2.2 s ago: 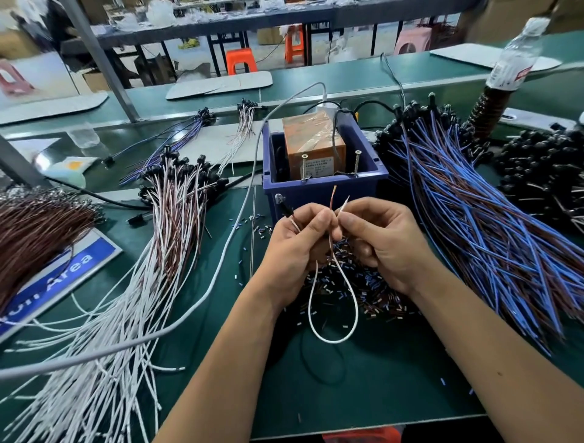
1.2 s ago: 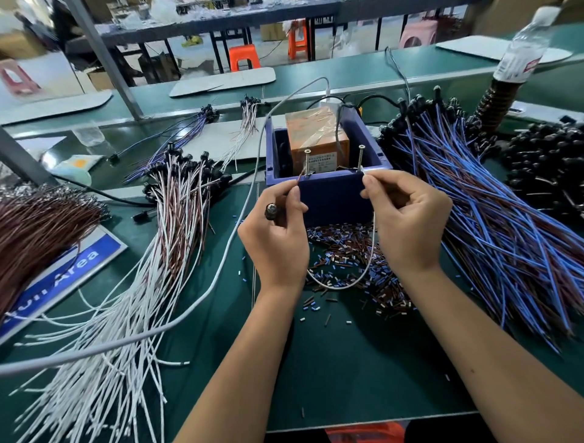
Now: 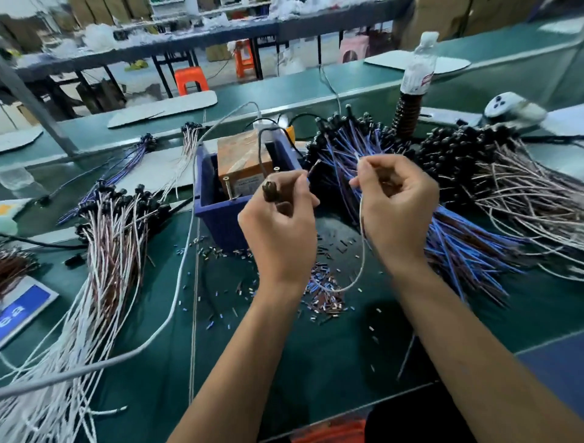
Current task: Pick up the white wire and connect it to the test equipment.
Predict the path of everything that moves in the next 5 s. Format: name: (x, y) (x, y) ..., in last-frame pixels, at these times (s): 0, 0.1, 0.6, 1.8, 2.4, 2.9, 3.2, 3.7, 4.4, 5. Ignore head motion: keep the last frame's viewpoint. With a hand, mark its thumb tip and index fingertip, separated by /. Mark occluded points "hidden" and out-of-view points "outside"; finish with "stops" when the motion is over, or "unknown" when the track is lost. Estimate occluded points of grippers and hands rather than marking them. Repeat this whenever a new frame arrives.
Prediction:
white wire with black indicator lamp: (339, 290) (384, 274) outside (549, 173) hidden hidden hidden hidden hidden hidden
white wire with black indicator lamp: hidden hidden hidden hidden hidden hidden hidden (151, 188) (204, 249) (270, 249)
left hand: (299, 178)/(309, 181) (362, 154)/(372, 161) (567, 142)/outside (536, 165)/(546, 161) (234, 237)/(243, 234) (115, 242)/(124, 235) (129, 218)/(120, 208) (146, 201)/(156, 194) (162, 194)/(160, 213) (260, 249)/(261, 241)
right hand: (365, 162)/(360, 166) (439, 142)/(433, 148) outside (512, 201)/(547, 161) (251, 256)/(263, 258) (131, 273)/(143, 256) (138, 277)/(147, 269) (131, 245)/(141, 270) (241, 229)/(253, 251) (272, 228)/(274, 230)

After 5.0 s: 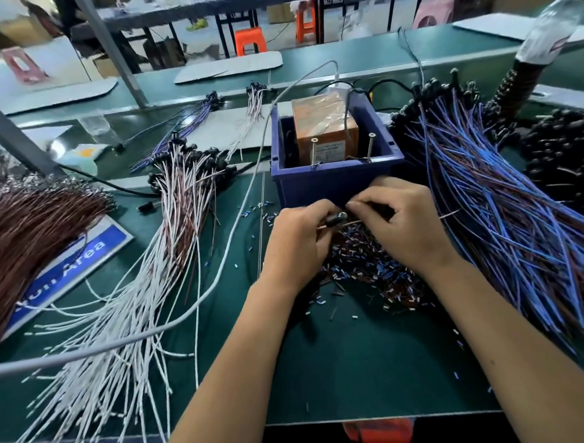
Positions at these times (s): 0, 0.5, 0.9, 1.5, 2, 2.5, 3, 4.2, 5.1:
white wire with black indicator lamp: (345, 224) (357, 222) (361, 199) (332, 247) (330, 258) (334, 298) (346, 293) (347, 277) outside
left hand: (332, 222)/(335, 214) (325, 221)/(327, 224) (324, 201)/(328, 208) (333, 195)/(330, 201) (331, 199)/(343, 201) (346, 210)/(359, 219) (331, 195)/(337, 195) (301, 173)/(303, 182) outside
right hand: (352, 200)/(352, 203) (381, 173)/(390, 177) (407, 167)/(381, 171) (351, 203)/(351, 224) (343, 216)/(339, 246) (360, 189)/(354, 201) (343, 203)/(345, 225) (374, 172)/(363, 197) outside

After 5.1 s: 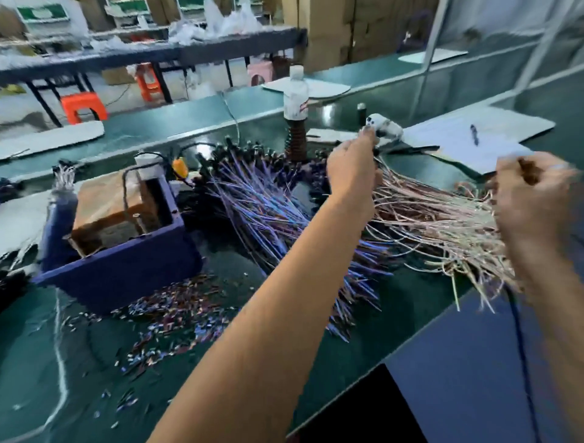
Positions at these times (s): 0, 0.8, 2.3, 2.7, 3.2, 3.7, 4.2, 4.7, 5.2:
white wire with black indicator lamp: (401, 177) (426, 181) hidden hidden hidden hidden hidden hidden hidden
white wire with black indicator lamp: hidden hidden hidden hidden hidden outside (42, 333) (70, 311) (153, 282)
left hand: (368, 138)/(374, 149) (378, 124)/(396, 113) (198, 334)/(215, 351) outside outside outside outside outside (139, 293)/(135, 291)
right hand: (502, 154)/(487, 164) (446, 183)/(436, 185) (183, 265)/(195, 279) (8, 351)/(12, 346) (24, 333)/(34, 329) (23, 333)/(27, 339) outside (113, 283)/(89, 297) (158, 275)/(150, 273)

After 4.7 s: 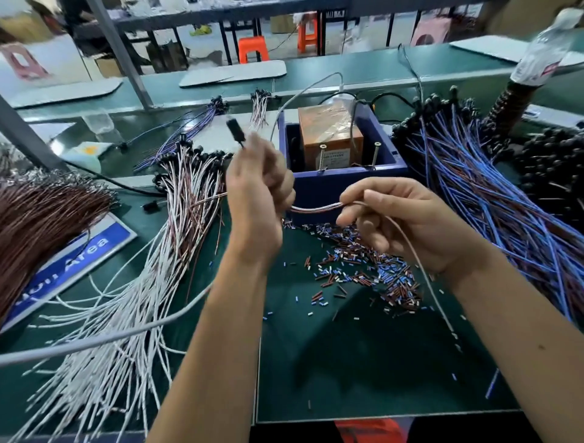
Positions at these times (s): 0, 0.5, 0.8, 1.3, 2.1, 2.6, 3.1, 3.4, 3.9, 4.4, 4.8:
white wire with black indicator lamp: (324, 208) (357, 211) (356, 220) (359, 218) (358, 210) (359, 286) (349, 324) (342, 321) (349, 302) (360, 296) (344, 277)
left hand: (254, 135)/(273, 163) (343, 217)/(339, 214) (345, 229)/(344, 229) (347, 229)/(348, 231) (338, 212)/(336, 215) (347, 207)/(346, 211) (348, 205)/(355, 220) (351, 212)/(358, 218) (342, 204)/(347, 204) (346, 203)/(348, 203) (317, 186)/(316, 184)
right hand: (364, 197)/(344, 202) (362, 206)/(356, 202) (359, 212)/(358, 211) (364, 203)/(365, 205) (417, 190)/(391, 165) (343, 251)/(341, 292) (365, 203)/(351, 205) (372, 195)/(367, 202) (382, 183)/(373, 204) (347, 225)/(340, 231) (361, 213)/(354, 221)

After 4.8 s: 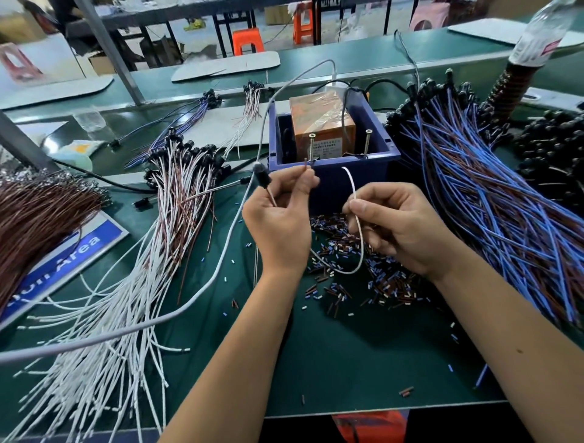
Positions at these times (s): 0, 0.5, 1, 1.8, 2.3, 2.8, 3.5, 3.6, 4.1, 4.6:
white wire with black indicator lamp: (338, 270) (338, 263) (336, 268) (341, 275) outside outside outside outside hidden hidden
left hand: (308, 178)/(307, 175) (300, 166)/(303, 173) (304, 166)/(307, 174) (308, 161)/(312, 170) outside outside outside outside outside (275, 239)/(275, 254)
right hand: (353, 204)/(346, 212) (362, 195)/(357, 204) (362, 195)/(360, 204) (362, 205)/(362, 213) outside unknown

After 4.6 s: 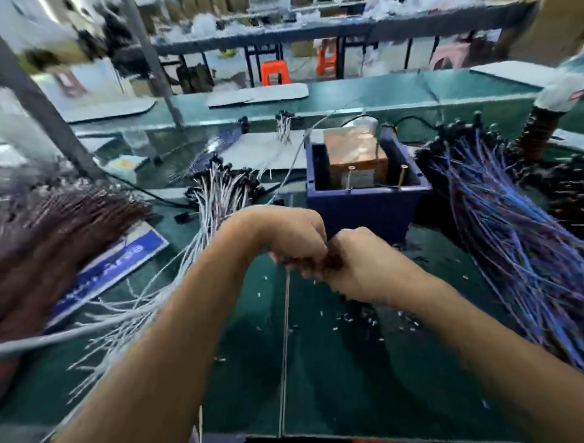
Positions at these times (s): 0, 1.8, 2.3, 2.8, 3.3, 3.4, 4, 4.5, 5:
white wire with black indicator lamp: hidden hidden (425, 205) (404, 224) (410, 219) (411, 218) (411, 222) (412, 228) (367, 325)

